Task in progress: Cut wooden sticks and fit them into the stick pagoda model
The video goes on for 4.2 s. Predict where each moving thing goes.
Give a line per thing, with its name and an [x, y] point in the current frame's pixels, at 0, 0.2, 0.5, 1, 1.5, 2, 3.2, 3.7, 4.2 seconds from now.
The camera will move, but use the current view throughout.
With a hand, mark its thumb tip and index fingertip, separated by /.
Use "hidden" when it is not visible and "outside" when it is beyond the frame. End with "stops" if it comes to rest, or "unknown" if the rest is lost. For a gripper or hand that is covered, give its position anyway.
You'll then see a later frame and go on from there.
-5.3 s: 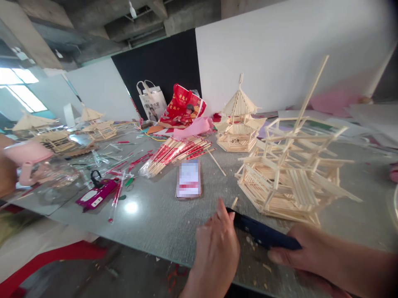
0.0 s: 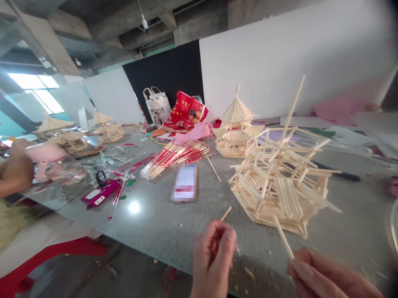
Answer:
short wooden stick: hidden hidden hidden [273, 211] [277, 202] [275, 195] stops
left hand: [229, 228]/[233, 245] [260, 243]/[264, 258] unknown

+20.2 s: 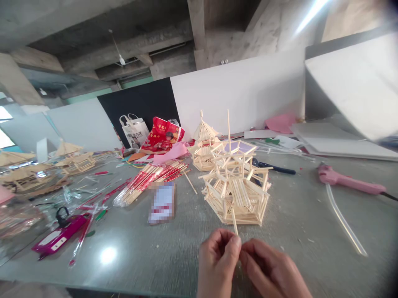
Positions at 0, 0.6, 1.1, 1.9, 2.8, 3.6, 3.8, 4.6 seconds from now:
short wooden stick: [234, 223] [232, 209] [231, 201] [232, 200] [231, 196] stops
left hand: [238, 235]/[238, 248] [235, 211]/[235, 223] [234, 204]/[233, 214] [232, 201]/[231, 214] stops
right hand: [238, 251]/[238, 265] [254, 253]/[254, 266] [242, 241]/[242, 255] [233, 213]/[231, 233] [233, 207]/[233, 227] [232, 209]/[231, 226] stops

